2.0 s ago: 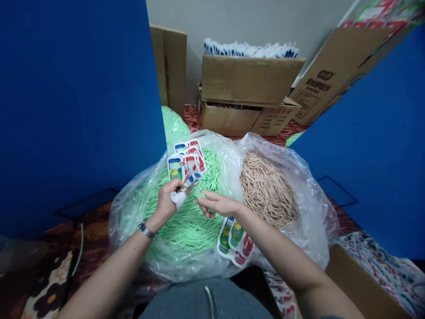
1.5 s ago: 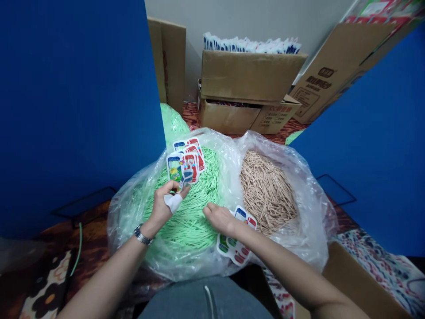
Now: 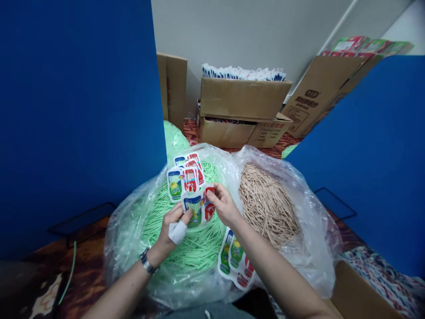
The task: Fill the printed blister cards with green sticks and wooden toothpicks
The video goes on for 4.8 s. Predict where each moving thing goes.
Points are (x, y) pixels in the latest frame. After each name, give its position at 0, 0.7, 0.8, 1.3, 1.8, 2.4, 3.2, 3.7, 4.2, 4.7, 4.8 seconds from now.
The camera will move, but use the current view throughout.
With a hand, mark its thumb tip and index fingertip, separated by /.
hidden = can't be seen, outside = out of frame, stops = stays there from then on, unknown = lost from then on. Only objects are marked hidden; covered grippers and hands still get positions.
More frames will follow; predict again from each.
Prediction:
printed soda-bottle blister card: (199, 206) (186, 183) stops
printed soda-bottle blister card: (242, 257) (242, 257) (242, 257) (246, 241) (226, 237) (219, 231) (221, 230) (238, 216) (260, 197) (257, 200) (246, 206)
bunch of wooden toothpicks: hidden hidden hidden hidden hidden hidden hidden (247, 176) (264, 216) (268, 209) (265, 206)
left hand: (191, 211)/(194, 216) (187, 186)/(182, 187) (185, 184)/(180, 183) (194, 194)/(189, 180) (229, 245)/(225, 244) (225, 241)/(216, 240) (229, 238)/(217, 242) unknown
right hand: (209, 192)/(208, 190) (233, 203)/(230, 197) (245, 218)/(242, 211) (250, 230)/(253, 231) (232, 228)/(232, 231) (259, 210)/(252, 206) (241, 177)/(243, 174) (244, 181)/(246, 178) (262, 211)/(260, 217) (264, 204)/(262, 209) (263, 202)/(263, 208)

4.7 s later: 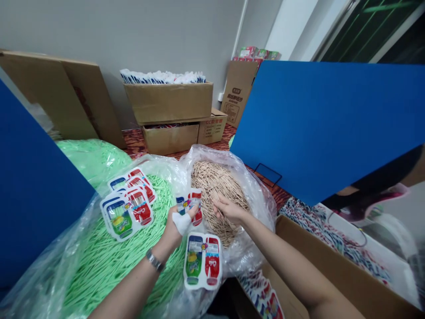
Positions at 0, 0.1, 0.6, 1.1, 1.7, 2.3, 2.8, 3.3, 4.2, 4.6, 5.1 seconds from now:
printed soda-bottle blister card: (189, 206) (184, 216) (177, 238) (176, 233) (165, 240) (123, 234) (119, 228) (123, 228) (123, 228) (123, 228) (139, 237)
bunch of wooden toothpicks: (216, 204) (214, 202) (211, 190) (191, 202) hidden hidden hidden hidden hidden hidden hidden
bunch of green sticks: hidden hidden hidden hidden hidden hidden hidden hidden (162, 233) (160, 222) (159, 196)
left hand: (199, 207)/(199, 206) (192, 214)/(192, 214) (186, 240)/(185, 241) (182, 241)/(179, 245) (171, 241)/(165, 237) (134, 239)/(125, 248) (124, 241)/(110, 253) (128, 241)/(115, 253) (126, 240)/(115, 253) (127, 243)/(116, 255) (141, 249)/(134, 259)
right hand: (212, 201)/(213, 205) (210, 199)/(213, 204) (208, 188)/(206, 190) (187, 205)/(179, 207) (165, 226)/(162, 219) (137, 227)/(134, 222) (167, 251)/(168, 251) (164, 251)/(166, 250) (163, 237)/(160, 237) (154, 228)/(155, 226) (151, 203)/(149, 203)

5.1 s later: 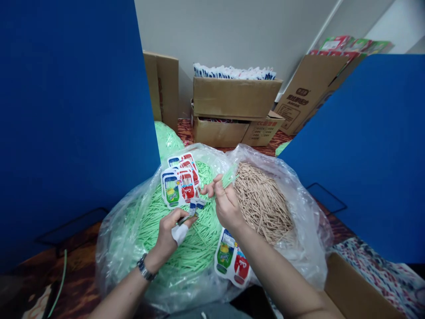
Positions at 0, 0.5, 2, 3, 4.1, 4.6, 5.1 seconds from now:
printed soda-bottle blister card: (193, 208) (195, 211) (194, 207) (178, 188) stops
printed soda-bottle blister card: (234, 260) (234, 260) (234, 260) (234, 260) (237, 252) (237, 244) (226, 248)
bunch of green sticks: (225, 180) (211, 187) hidden hidden hidden hidden hidden
left hand: (194, 219)/(188, 224) (195, 219)/(192, 220) (195, 214)/(190, 203) (174, 187)/(165, 172) (227, 258)/(231, 249) (230, 258)/(229, 229) (236, 253)/(230, 243)
right hand: (219, 184)/(214, 183) (206, 192)/(197, 192) (207, 197)/(207, 195) (241, 234)/(244, 237) (240, 240)/(244, 235) (247, 229)/(247, 233) (236, 227)/(233, 220)

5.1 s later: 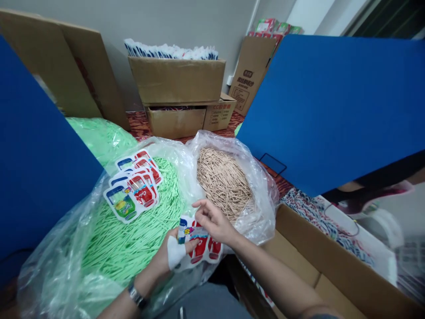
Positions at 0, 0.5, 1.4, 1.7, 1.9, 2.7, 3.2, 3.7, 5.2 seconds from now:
printed soda-bottle blister card: (193, 238) (190, 234) (192, 234) (193, 236) (191, 236) (195, 238) (195, 240) (195, 241) (220, 200)
bunch of wooden toothpicks: hidden hidden hidden hidden hidden hidden (236, 192) (235, 201) (240, 215)
left hand: (200, 241)/(197, 232) (198, 242)/(192, 246) (200, 243)/(196, 248) (201, 244)/(197, 247) (199, 244)/(195, 249) (203, 246)/(200, 249) (202, 247)/(200, 251) (204, 249)/(201, 252) (227, 201)/(227, 195)
right hand: (196, 217)/(194, 210) (215, 204)/(211, 201) (233, 195)/(233, 195) (231, 193)/(229, 188) (231, 197)/(226, 185) (231, 201)/(227, 193) (237, 196)/(234, 196) (232, 202)/(235, 201) (225, 207)/(223, 210)

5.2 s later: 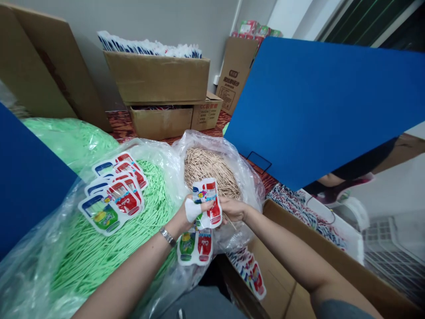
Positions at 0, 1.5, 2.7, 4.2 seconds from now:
printed soda-bottle blister card: (205, 203) (203, 202) (179, 212) (102, 215)
bunch of wooden toothpicks: (227, 215) (238, 169) hidden hidden
left hand: (213, 202)/(213, 197) (210, 208)/(206, 205) (178, 213)/(175, 212) (106, 225)/(87, 240)
right hand: (212, 209)/(211, 211) (234, 167)/(230, 168) (187, 201)/(184, 194) (151, 232)/(152, 230)

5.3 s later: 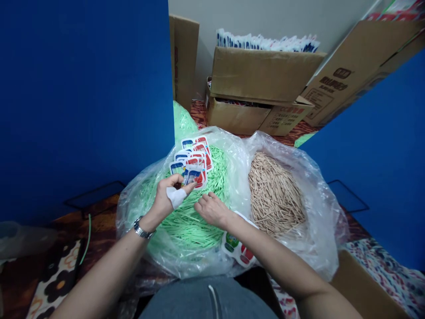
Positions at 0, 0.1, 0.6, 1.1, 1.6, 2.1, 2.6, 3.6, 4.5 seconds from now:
printed soda-bottle blister card: (193, 176) (192, 176) (194, 174) (196, 176) (189, 176) (204, 191) (209, 196) stops
bunch of green sticks: hidden (200, 203) (205, 206) (203, 205) (219, 192) (258, 163) (234, 174) (223, 178) hidden
left hand: (193, 185)/(182, 190) (192, 184)/(182, 189) (194, 183)/(184, 188) (200, 182)/(188, 189) (193, 183)/(182, 191) (205, 201)/(195, 205) (209, 205)/(203, 210) (210, 202)/(208, 206) (206, 201)/(208, 198)
right hand: (200, 208)/(200, 210) (202, 208)/(202, 208) (204, 208)/(206, 215) (201, 209)/(200, 214) (214, 189)/(214, 192) (253, 161)/(246, 163) (229, 172)/(224, 174) (225, 182)/(217, 179) (222, 178)/(220, 177)

